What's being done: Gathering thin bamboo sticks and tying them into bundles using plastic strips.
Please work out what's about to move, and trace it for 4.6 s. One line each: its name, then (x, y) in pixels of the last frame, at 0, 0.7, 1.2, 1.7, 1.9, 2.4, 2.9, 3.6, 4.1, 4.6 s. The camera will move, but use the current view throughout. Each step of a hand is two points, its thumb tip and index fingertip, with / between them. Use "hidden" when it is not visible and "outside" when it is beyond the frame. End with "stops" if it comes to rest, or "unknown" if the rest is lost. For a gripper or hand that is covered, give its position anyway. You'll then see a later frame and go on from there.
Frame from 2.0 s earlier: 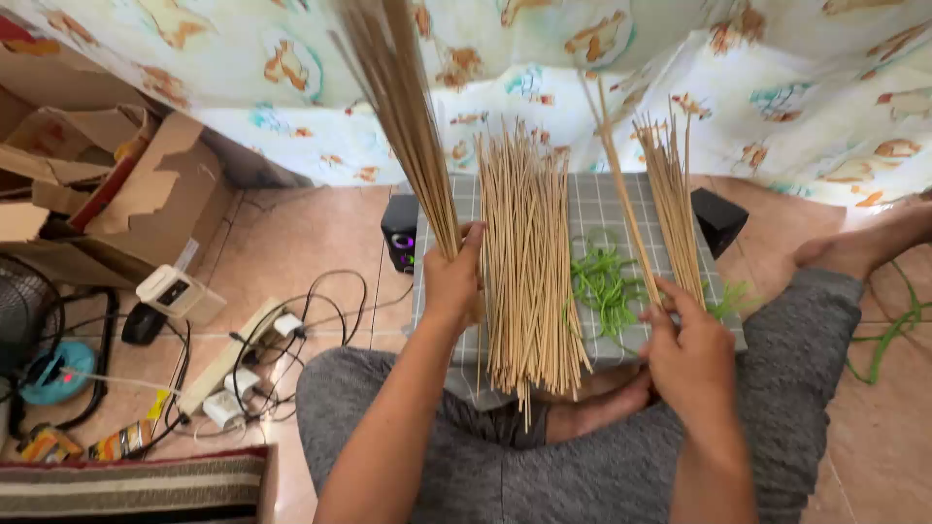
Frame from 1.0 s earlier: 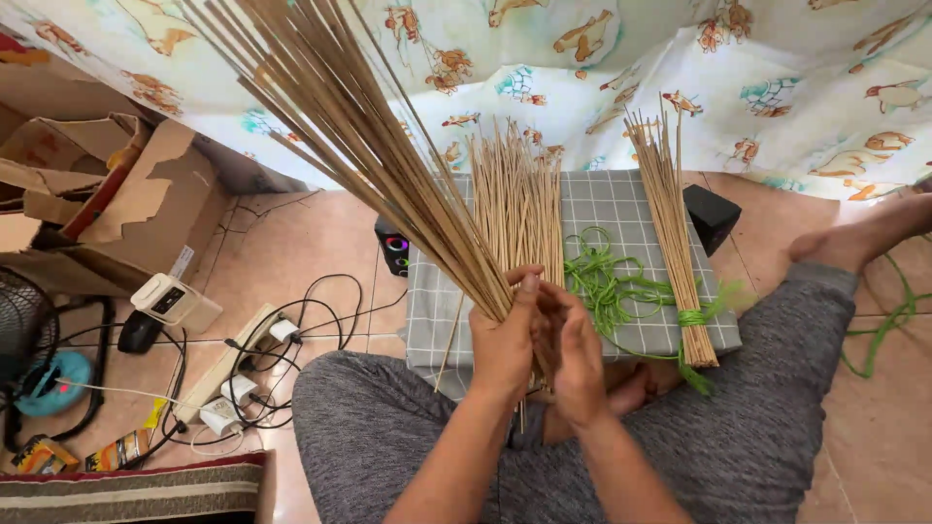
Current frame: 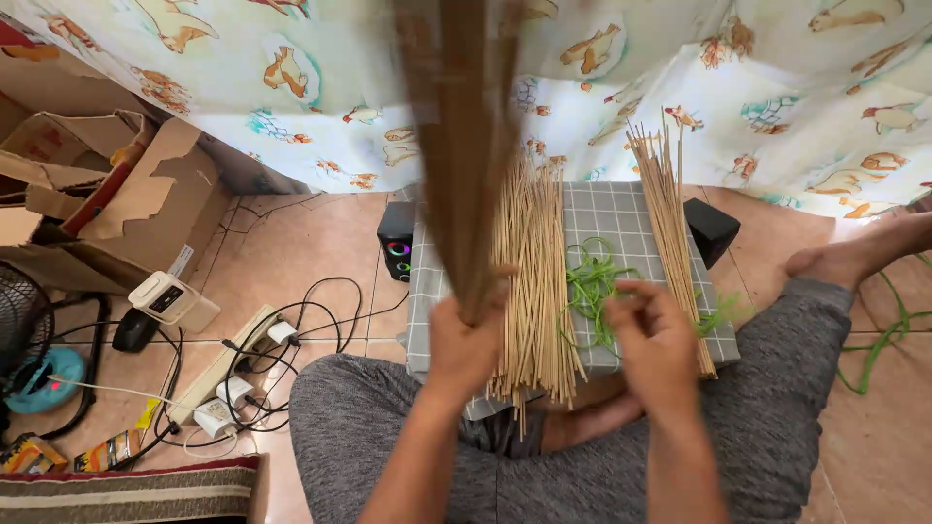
bunch of thin bamboo sticks: (463, 160) (415, 155) (433, 157) (442, 147) (445, 150) (412, 171) (422, 187) (412, 155) (422, 150) (413, 159)
left hand: (503, 288)/(521, 289) (459, 251)/(471, 266) (465, 246)/(471, 279) (464, 250)/(469, 281) (463, 250)/(466, 281) (501, 268)/(513, 273) (530, 301)/(528, 302) (458, 253)/(465, 244) (458, 249)/(466, 244) (488, 257)/(500, 255)
right hand: (609, 304)/(615, 287) (530, 343)/(534, 307) (573, 334)/(577, 314) (581, 332)/(590, 337) (612, 320)/(610, 327) (608, 331)/(590, 340) (536, 358)/(543, 357) (568, 359)/(569, 325) (606, 351)/(608, 305) (640, 361)/(632, 318)

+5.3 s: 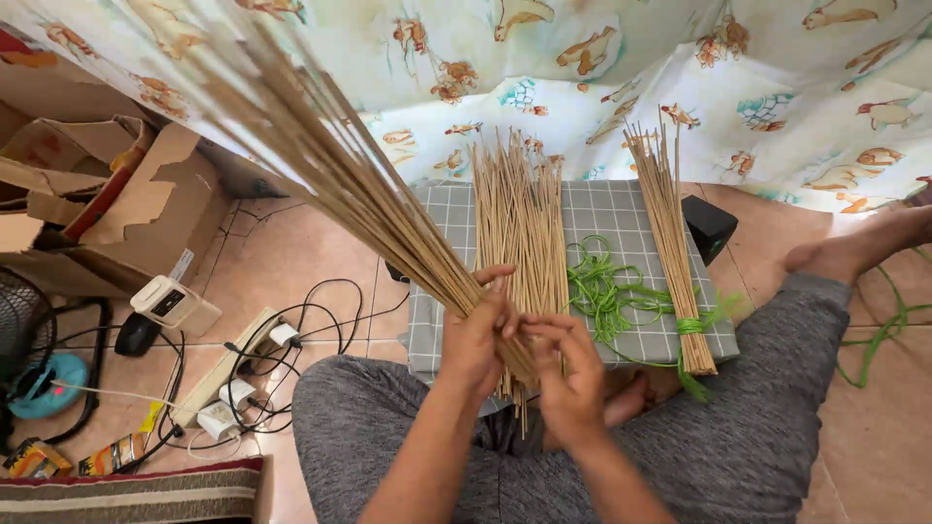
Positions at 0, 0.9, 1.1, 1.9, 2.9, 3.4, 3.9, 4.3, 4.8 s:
bunch of thin bamboo sticks: (379, 211) (451, 148) (454, 150) (446, 157) (381, 235) (375, 210) (370, 171) (433, 164) (438, 168)
left hand: (504, 291)/(511, 269) (454, 261)/(458, 260) (453, 267)/(462, 261) (459, 257)/(467, 264) (501, 301)/(504, 286) (510, 304)/(516, 291) (443, 261)/(441, 273) (444, 267)/(451, 263) (450, 273)/(454, 267)
right hand: (538, 341)/(522, 334) (549, 336)/(550, 306) (567, 343)/(563, 306) (566, 342)/(568, 317) (530, 344)/(526, 334) (539, 340)/(525, 319) (517, 328)/(526, 318) (527, 329)/(528, 302) (552, 333)/(552, 291)

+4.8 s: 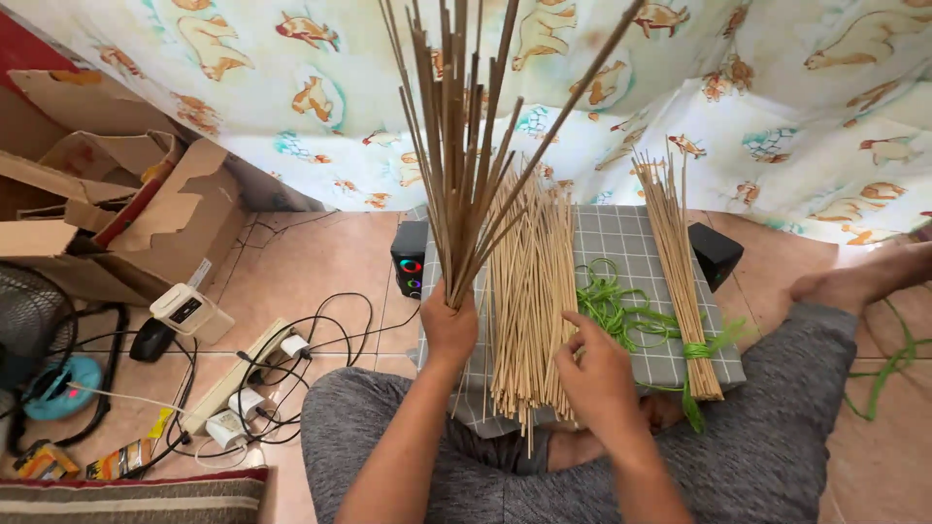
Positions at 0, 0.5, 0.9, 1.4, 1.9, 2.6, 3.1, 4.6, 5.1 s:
bunch of thin bamboo sticks: (460, 189) (435, 196) (414, 220) (423, 214) (645, 219) (446, 166) (449, 179) (422, 211) (379, 218)
left hand: (466, 291)/(471, 284) (518, 285)/(530, 279) (543, 309)/(553, 293) (541, 313)/(552, 303) (557, 385)/(561, 393) (503, 262)/(513, 252) (473, 253)/(478, 270) (522, 291)/(531, 282) (494, 281)/(504, 270)
right hand: (565, 354)/(566, 313) (582, 341)/(581, 324) (547, 346)/(542, 342) (596, 336)/(569, 308) (536, 326)/(560, 292) (560, 323)/(566, 316) (559, 358)/(571, 323) (549, 344)/(539, 325) (575, 325)/(562, 312)

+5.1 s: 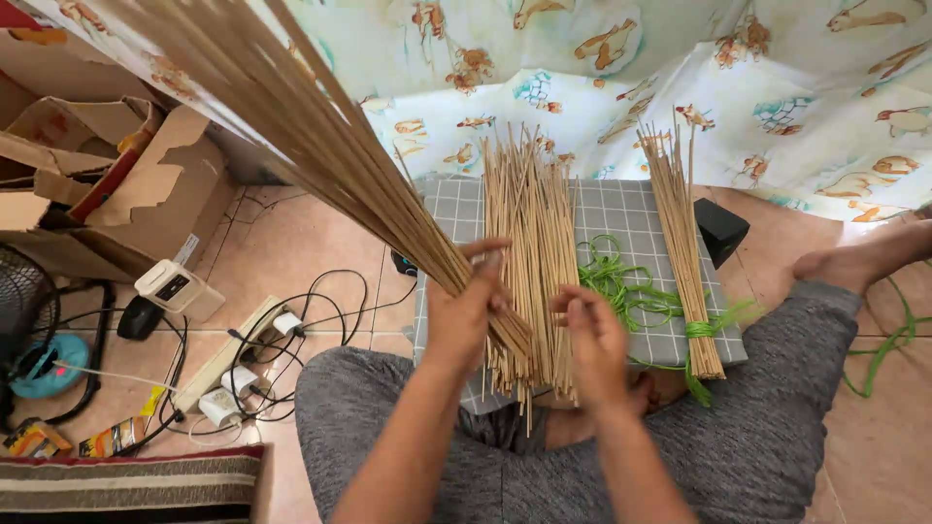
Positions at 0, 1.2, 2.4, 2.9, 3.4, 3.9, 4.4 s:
bunch of thin bamboo sticks: (371, 189) (427, 150) (391, 225) (422, 206) (448, 195) (472, 186) (441, 206)
left hand: (493, 256)/(503, 245) (498, 233)/(510, 240) (528, 294)/(539, 285) (542, 299)/(548, 301) (551, 299)/(555, 290) (567, 312)/(573, 295) (552, 326)/(500, 264)
right hand: (576, 302)/(562, 290) (687, 320)/(695, 284) (637, 322)/(564, 307) (582, 318)/(569, 284) (531, 373)/(543, 285) (529, 371)/(541, 295) (540, 371)/(569, 279)

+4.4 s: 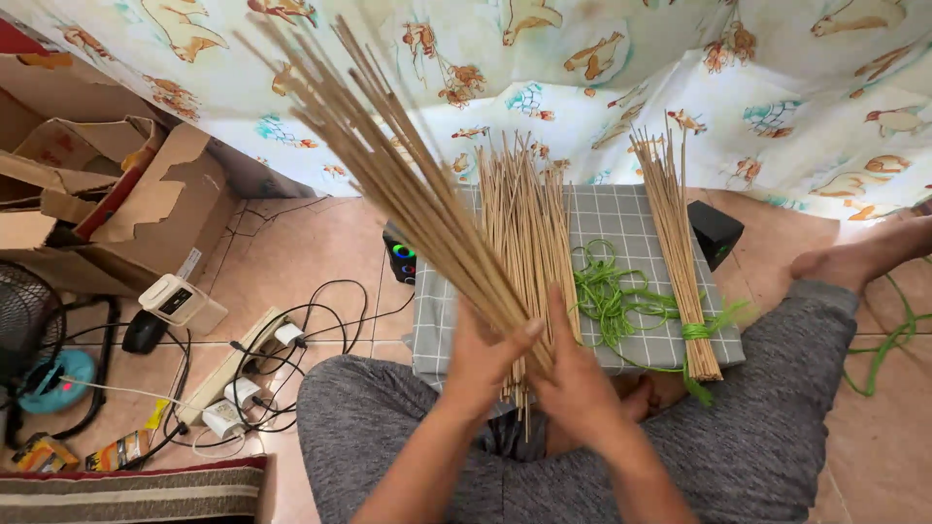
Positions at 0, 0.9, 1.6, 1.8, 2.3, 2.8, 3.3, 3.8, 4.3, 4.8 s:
bunch of thin bamboo sticks: (430, 215) (438, 490) (496, 479) (502, 479) (513, 480) (474, 478) (456, 480) (406, 466) (356, 461) (373, 449)
green plastic strip: (650, 304) (650, 304) (635, 287) (666, 295) (687, 312) (618, 372) (585, 390) (499, 424) (496, 391) (589, 433)
left hand: (540, 330)/(489, 270) (520, 486)/(553, 421) (548, 459)/(554, 449) (554, 464)/(556, 457) (560, 476)/(562, 470) (523, 436)/(540, 438) (506, 416)/(530, 402) (452, 391)/(446, 391) (375, 351)/(372, 372) (414, 357)/(405, 366)
right hand: (535, 373)/(560, 281) (534, 445)/(539, 439) (653, 290)/(654, 268) (695, 267)/(702, 247) (704, 267)/(691, 245) (563, 399)/(561, 380) (529, 443)/(513, 436) (535, 459)/(514, 446) (609, 429)/(601, 423) (752, 511)/(727, 481)

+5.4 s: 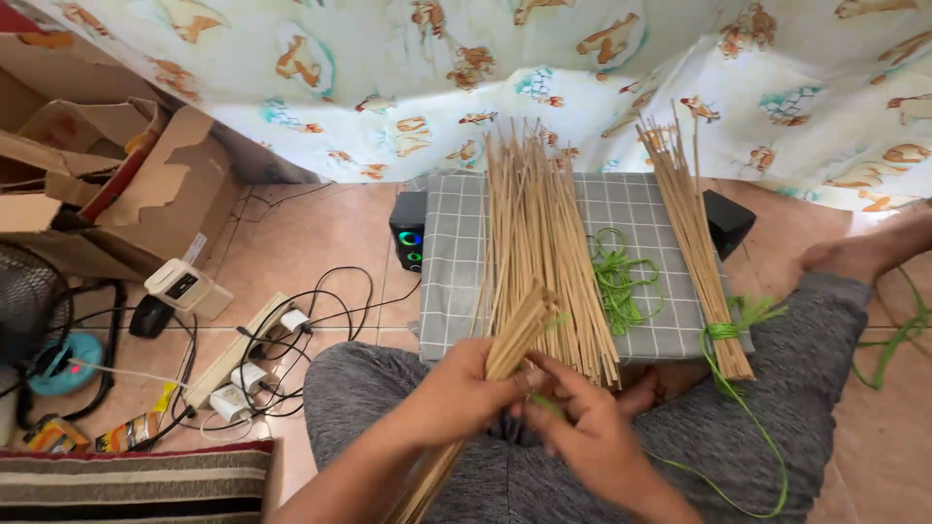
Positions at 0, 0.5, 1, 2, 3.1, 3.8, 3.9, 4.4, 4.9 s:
bunch of thin bamboo sticks: (444, 451) (427, 453) (415, 454) (360, 402) (438, 501) (369, 432) (351, 409) (333, 368) (336, 378)
green plastic strip: (561, 410) (573, 339) (525, 360) (559, 389) (511, 379) (528, 382) (526, 388) (532, 389) (522, 408)
left hand: (530, 381)/(529, 388) (513, 384)/(507, 379) (511, 416)/(522, 399) (497, 437)/(487, 420) (540, 468)/(532, 456) (500, 427)/(501, 416) (488, 411)/(483, 394) (493, 373)/(481, 373) (496, 367)/(489, 373)
right hand: (530, 411)/(527, 351) (581, 337)/(573, 329) (554, 383)/(545, 381) (581, 367)/(563, 358) (573, 417)/(561, 399) (559, 450)/(543, 435) (562, 460)/(535, 434) (565, 412)/(548, 392) (545, 466)/(531, 453)

